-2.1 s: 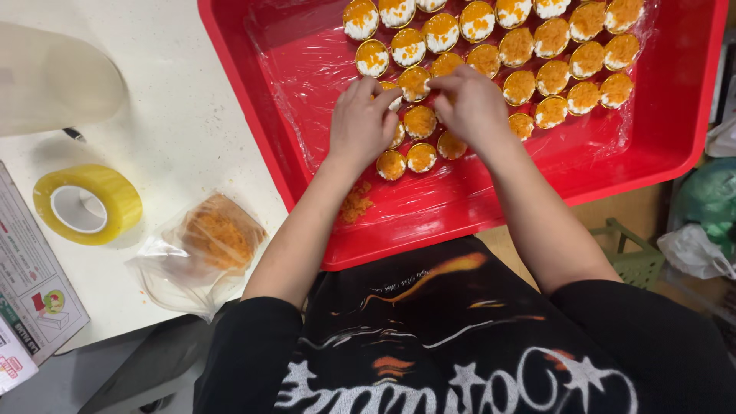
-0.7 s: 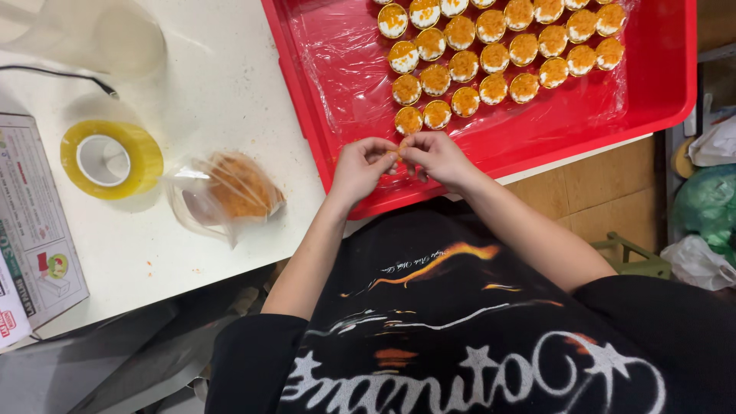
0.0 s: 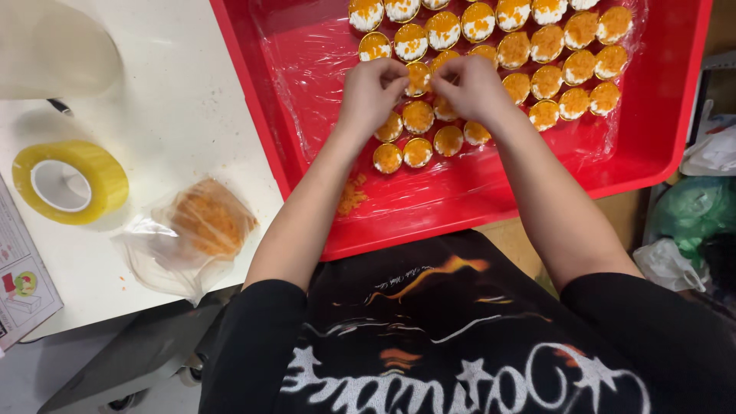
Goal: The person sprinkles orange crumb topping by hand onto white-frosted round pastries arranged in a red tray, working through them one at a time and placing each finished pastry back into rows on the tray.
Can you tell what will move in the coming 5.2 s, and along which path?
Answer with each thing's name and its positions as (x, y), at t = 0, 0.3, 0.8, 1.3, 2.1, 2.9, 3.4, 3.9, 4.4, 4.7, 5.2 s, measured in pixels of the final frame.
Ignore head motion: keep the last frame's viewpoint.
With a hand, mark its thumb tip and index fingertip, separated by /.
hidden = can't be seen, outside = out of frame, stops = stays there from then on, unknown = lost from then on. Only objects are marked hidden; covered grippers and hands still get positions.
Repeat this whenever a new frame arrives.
pinch of orange crumb topping: (419, 78) (418, 87) (419, 93) (416, 82) hidden hidden hidden hidden hidden hidden hidden
pinch of orange crumb topping: hidden hidden hidden hidden hidden hidden hidden hidden hidden (379, 154) (397, 155)
left hand: (406, 79)/(404, 72) (409, 84)/(412, 75) (408, 85)/(409, 77) (408, 83)/(411, 76) (403, 93)/(416, 86) (338, 149)/(337, 136) (353, 160)/(355, 151) (343, 160)/(344, 148) (340, 159)/(337, 142) (353, 157)/(354, 147) (391, 160)/(394, 157)
right hand: (433, 82)/(437, 81) (428, 93)/(433, 92) (431, 103)/(430, 99) (420, 85)/(425, 81) (434, 87)/(429, 81) (423, 145)/(423, 136) (439, 80)/(438, 50) (438, 91)/(432, 61) (363, 162)/(371, 155) (380, 159)/(382, 155) (405, 155)/(403, 152)

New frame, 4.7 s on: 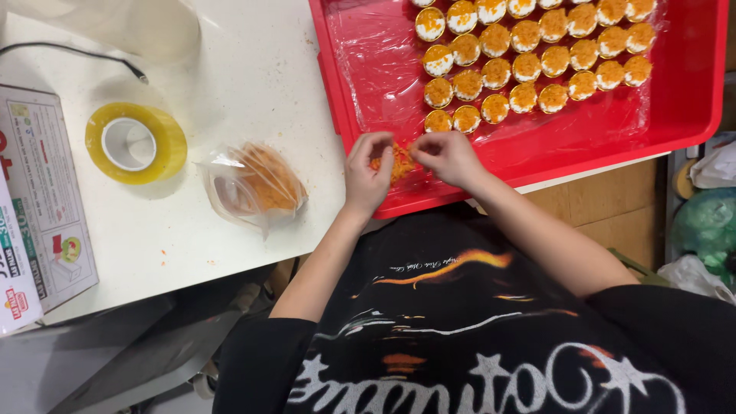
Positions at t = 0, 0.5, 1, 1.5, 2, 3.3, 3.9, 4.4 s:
pinch of orange crumb topping: (409, 151) (435, 145) (437, 112) (437, 77) (432, 73) (430, 71) (435, 68) (437, 67)
left hand: (388, 147)/(389, 137) (424, 151)/(426, 150) (431, 132)/(425, 130) (423, 103)/(423, 98) (423, 99)/(421, 93) (419, 99)/(413, 97) (429, 94)/(426, 89) (429, 90)/(424, 86)
right hand: (410, 154)/(411, 152) (438, 146)/(435, 144) (436, 129)/(434, 127) (440, 99)/(438, 101) (435, 96)/(438, 94) (445, 95)/(448, 94) stops

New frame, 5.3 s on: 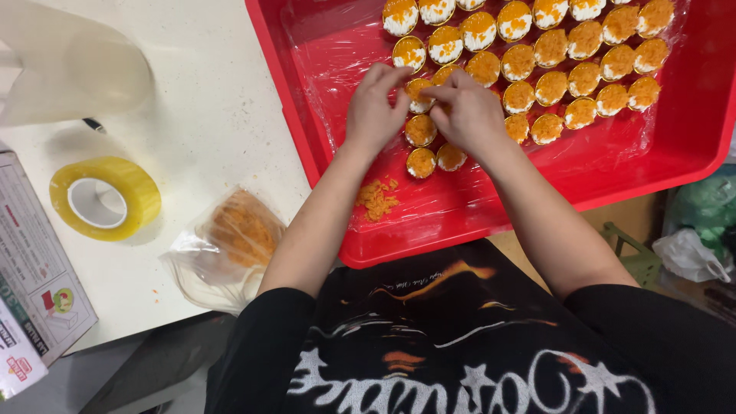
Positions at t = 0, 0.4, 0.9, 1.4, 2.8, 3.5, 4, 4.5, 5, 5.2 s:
pinch of orange crumb topping: hidden hidden hidden (376, 162) (398, 147) (423, 130) (423, 128) (424, 121) (424, 122) (421, 117)
left hand: (404, 89)/(412, 66) (370, 124)/(361, 104) (369, 139)/(366, 124) (370, 140)/(366, 124) (385, 150)/(384, 147) (416, 129)/(415, 131) (416, 123)/(417, 126) (418, 123)/(417, 122) (419, 120)/(418, 122) (410, 110)/(411, 111)
right hand: (435, 107)/(427, 93) (402, 171)/(398, 161) (383, 148)/(386, 144) (376, 151)/(377, 144) (414, 131)/(408, 129) (428, 124)/(426, 119) (431, 121)/(428, 116) (431, 116)/(429, 114) (428, 121)/(425, 123) (431, 113)/(428, 114)

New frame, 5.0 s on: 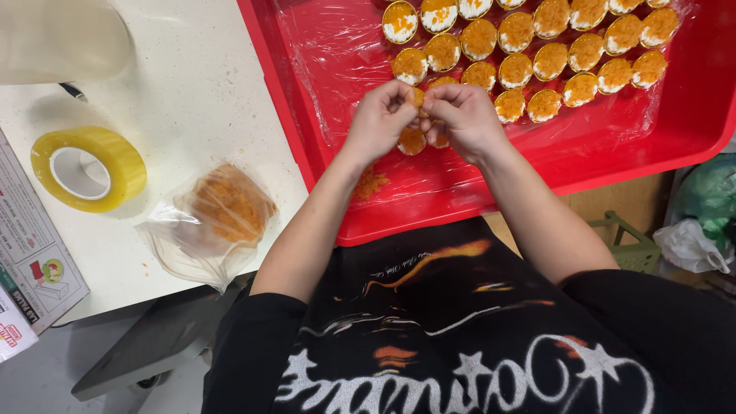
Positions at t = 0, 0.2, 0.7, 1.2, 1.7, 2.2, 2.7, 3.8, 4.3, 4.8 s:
pinch of orange crumb topping: (420, 103) (417, 97) (414, 69) (410, 71) (418, 69) (421, 68) (409, 65) stops
pinch of orange crumb topping: hidden hidden hidden hidden hidden hidden hidden hidden (383, 132) (392, 147)
left hand: (418, 102)/(417, 104) (408, 91)/(409, 92) (408, 79)/(401, 79) (402, 84)/(399, 79) (408, 95)/(414, 79) (419, 79)/(414, 74) (399, 83)/(405, 70) (354, 149)/(353, 133) (382, 134)/(373, 132) (387, 154)/(380, 150)
right hand: (427, 103)/(424, 105) (430, 95)/(428, 96) (422, 69)/(422, 68) (424, 72)/(425, 68) (434, 69)/(439, 66) (433, 78)/(438, 76) (464, 81)/(464, 81) outside (417, 152)/(413, 144) (401, 150)/(405, 146)

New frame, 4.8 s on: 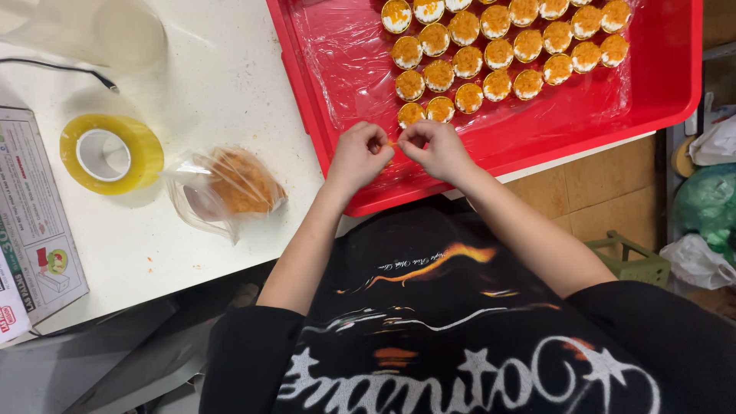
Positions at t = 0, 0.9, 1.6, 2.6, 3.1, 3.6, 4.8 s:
pinch of orange crumb topping: (393, 144) (406, 59) (408, 55) (415, 60) (412, 58) (408, 52) (408, 52)
left hand: (389, 148)/(382, 145) (392, 154)/(386, 151) (395, 146)/(393, 144) (393, 130)/(392, 126) (395, 130)/(394, 127) (394, 131)/(394, 127) (407, 110)/(411, 108)
right hand: (402, 146)/(405, 143) (410, 66)/(414, 65) (422, 73)/(418, 68) (422, 71)/(427, 70) (417, 70)/(421, 65) (422, 82)/(415, 69) (418, 115)/(414, 110)

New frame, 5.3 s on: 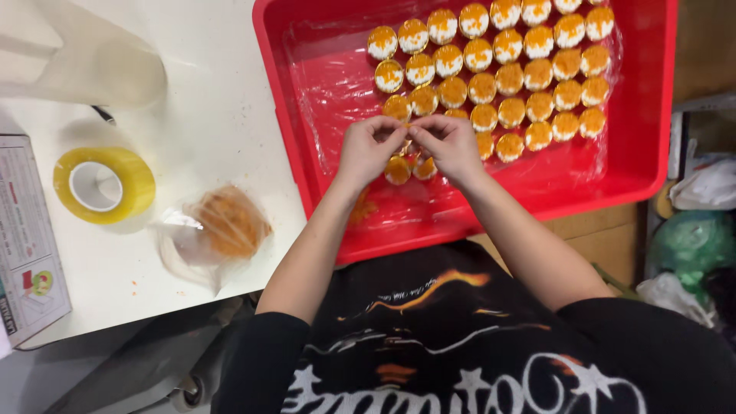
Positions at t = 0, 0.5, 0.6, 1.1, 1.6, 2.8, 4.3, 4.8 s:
pinch of orange crumb topping: (407, 128) (398, 88) (396, 83) (392, 81) (388, 74) stops
pinch of orange crumb topping: hidden hidden hidden hidden hidden (382, 181) (395, 136) (399, 117)
left hand: (404, 130)/(403, 130) (393, 95)/(395, 99) (386, 95)/(385, 90) (386, 91)/(382, 88) (360, 115)/(358, 107) (378, 183)/(383, 173) (398, 143)/(396, 142) (398, 122)/(396, 123)
right hand: (414, 127)/(411, 129) (405, 96)/(402, 100) (404, 95)/(403, 100) (401, 90)/(405, 90) (425, 108)/(422, 98) (385, 183)/(383, 178) (405, 134)/(404, 127) (406, 111)/(407, 104)

